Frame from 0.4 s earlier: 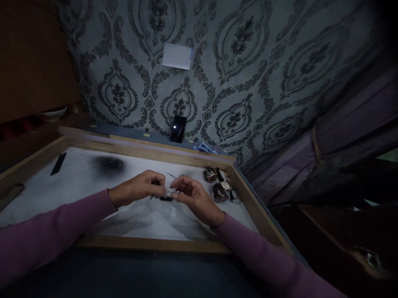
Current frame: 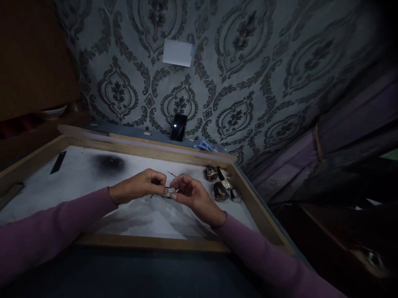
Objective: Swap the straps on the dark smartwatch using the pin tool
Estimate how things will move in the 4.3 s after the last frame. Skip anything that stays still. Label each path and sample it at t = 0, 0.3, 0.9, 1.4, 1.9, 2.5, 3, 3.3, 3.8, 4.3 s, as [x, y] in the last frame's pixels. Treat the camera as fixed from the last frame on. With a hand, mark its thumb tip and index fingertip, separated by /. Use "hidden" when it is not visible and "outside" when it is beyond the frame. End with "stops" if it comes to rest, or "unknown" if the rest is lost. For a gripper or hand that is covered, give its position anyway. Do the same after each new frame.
left hand: [170, 192]/[159, 193] [170, 194]/[157, 192] [169, 195]/[159, 192] [171, 194]/[160, 190] [169, 197]/[160, 191] [161, 194]/[164, 188] [167, 200]/[173, 187] [171, 196]/[168, 188] [173, 193]/[174, 188] [175, 192]/[173, 193]
right hand: [169, 196]/[172, 187] [168, 197]/[172, 187] [166, 199]/[172, 187] [168, 198]/[171, 185] [167, 200]/[172, 188] [181, 188]/[179, 179] [173, 184]/[176, 185] [178, 179]/[176, 183] [177, 186]/[183, 192] [171, 186]/[175, 193]

